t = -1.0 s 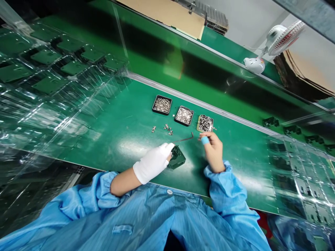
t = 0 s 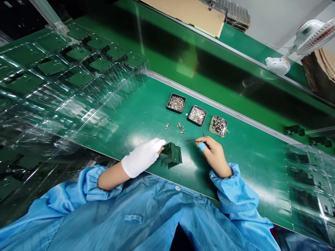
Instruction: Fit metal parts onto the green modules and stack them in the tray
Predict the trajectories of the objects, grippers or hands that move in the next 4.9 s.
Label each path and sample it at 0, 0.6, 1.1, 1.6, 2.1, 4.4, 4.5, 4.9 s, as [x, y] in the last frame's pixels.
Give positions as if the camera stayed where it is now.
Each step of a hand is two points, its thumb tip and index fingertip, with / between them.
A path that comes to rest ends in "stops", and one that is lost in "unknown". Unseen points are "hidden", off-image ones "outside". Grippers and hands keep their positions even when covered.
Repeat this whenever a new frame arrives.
dark green plastic module: [171, 155] [173, 162] [169, 157] [170, 158] [172, 157] hidden hidden hidden
dark green plastic module: hidden hidden hidden hidden hidden [51, 57] [46, 62] [171, 157]
small metal pin: [196, 143] [174, 153] [170, 149] [170, 148] [171, 147] hidden hidden hidden
left hand: [160, 147]/[164, 146] [171, 154]/[167, 158] [167, 152]/[174, 148] [168, 152]/[173, 148] [171, 148]/[172, 145] [61, 74]/[57, 64] [67, 82]/[57, 66] [168, 160]/[171, 145]
right hand: [198, 144]/[194, 142] [177, 155]/[174, 156] [174, 152]/[171, 152] [175, 154]/[171, 154] [175, 151]/[174, 148] [189, 165]/[171, 159] [189, 159]/[173, 149] [171, 165]/[167, 145]

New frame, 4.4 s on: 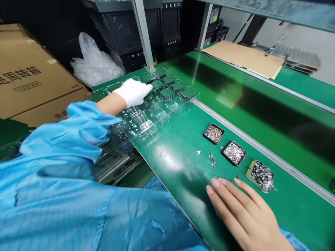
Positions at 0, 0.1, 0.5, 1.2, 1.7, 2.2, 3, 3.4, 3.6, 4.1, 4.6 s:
dark green plastic module: [147, 89] [144, 93] [199, 189] [206, 186] [206, 186] [204, 185] [204, 189] [205, 189] [206, 189] [209, 188] [207, 180]
small silver metal part: hidden hidden hidden hidden [214, 174] [212, 186] [208, 186] [209, 186] hidden hidden hidden
left hand: [146, 98]/[147, 93] [147, 104]/[147, 94] [193, 190]/[200, 174] [211, 154]/[209, 156] [215, 174]/[210, 173] [203, 192]/[209, 177] [201, 194]/[208, 182] [201, 192]/[211, 181] [203, 184]/[213, 179] [204, 192]/[210, 178] [200, 173]/[202, 159]
right hand: [223, 213]/[207, 197] [221, 204]/[210, 186] [196, 198]/[199, 174] [226, 178]/[224, 169] [216, 177]/[215, 179] [217, 189]/[214, 189] [212, 191]/[209, 190] [213, 188]/[211, 189] [213, 189]/[211, 190] [214, 186]/[211, 184] [224, 149]/[223, 145]

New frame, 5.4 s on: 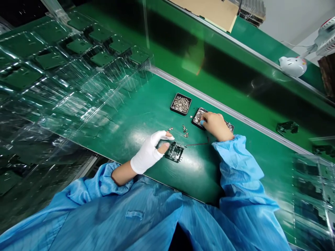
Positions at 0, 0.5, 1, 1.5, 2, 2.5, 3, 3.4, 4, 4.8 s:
dark green plastic module: [174, 152] [174, 157] [174, 157] [174, 157] [176, 154] [177, 157] [173, 161] [175, 155] [172, 155] [173, 153]
thin L-shaped hex key: [197, 144] [197, 144] [197, 144] [197, 144] [197, 144] [197, 144] [197, 144] [197, 144] [185, 151] [191, 149]
small silver metal clip: hidden hidden [206, 118] [182, 155] [183, 152] hidden hidden hidden hidden hidden
left hand: [170, 142]/[171, 138] [169, 142]/[171, 139] [170, 138]/[172, 137] [185, 156]/[178, 158] [177, 158]/[181, 142] [176, 158]/[181, 146] [174, 150]/[174, 153] [175, 156]/[176, 137] [169, 165]/[172, 148] [172, 164]/[173, 146]
right hand: [206, 122]/[202, 122] [206, 120]/[202, 121] [206, 120]/[207, 119] [181, 156]/[183, 154] [187, 152]/[185, 154] [188, 153]/[182, 152] [184, 155]/[178, 154] [190, 148]/[187, 150] [187, 156]/[183, 157] [190, 154]/[188, 154]

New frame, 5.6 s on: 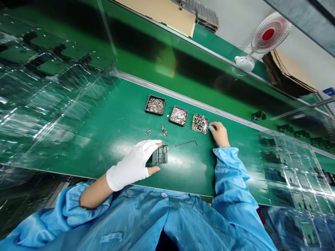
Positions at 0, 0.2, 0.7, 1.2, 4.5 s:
dark green plastic module: [51, 66] [51, 66] [51, 66] [51, 66] [127, 147]
small metal pin: [208, 126] [214, 126] [162, 154] [161, 147] hidden
left hand: [159, 163]/[161, 145] [152, 154]/[153, 145] [161, 154]/[157, 157] [156, 149]/[159, 144] [128, 159]/[129, 132]
right hand: [212, 125]/[211, 125] [215, 126]/[213, 126] [165, 155]/[162, 154] [165, 150]/[162, 150] [170, 156]/[167, 135]

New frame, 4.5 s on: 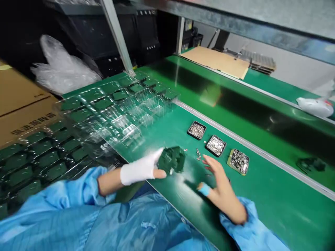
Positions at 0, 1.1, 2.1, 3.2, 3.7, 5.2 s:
dark green plastic module: [172, 160] [194, 182] stops
left hand: [170, 171]/[175, 148] [195, 163]/[192, 167] [192, 186]/[198, 173] [194, 178]/[201, 173] [194, 186]/[198, 173] [200, 173]/[193, 176]
right hand: [202, 185]/[205, 163] [202, 178]/[201, 173] [201, 184]/[198, 183] [201, 181]/[199, 181] [201, 180]/[199, 179] [197, 173]/[198, 177]

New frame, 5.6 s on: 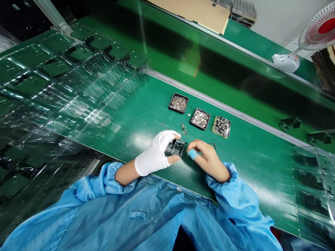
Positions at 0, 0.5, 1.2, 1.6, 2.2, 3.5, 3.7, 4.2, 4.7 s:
dark green plastic module: [175, 148] [178, 152] [179, 154] [176, 154] [176, 158] [175, 151] stops
thin L-shaped hex key: [210, 144] [210, 144] [210, 144] [210, 144] [210, 144] [192, 147] [187, 145] stops
left hand: [182, 157]/[180, 141] [178, 156]/[183, 143] [175, 157]/[180, 148] [177, 160]/[182, 146] [175, 148]/[174, 151] [172, 158]/[176, 143] stops
right hand: [189, 151]/[188, 153] [189, 150]/[184, 151] [191, 154]/[183, 151] [187, 151]/[184, 151] [185, 154]/[179, 152] [197, 149]/[194, 151] [191, 152]/[187, 152] [192, 154]/[188, 155] [193, 156]/[188, 157]

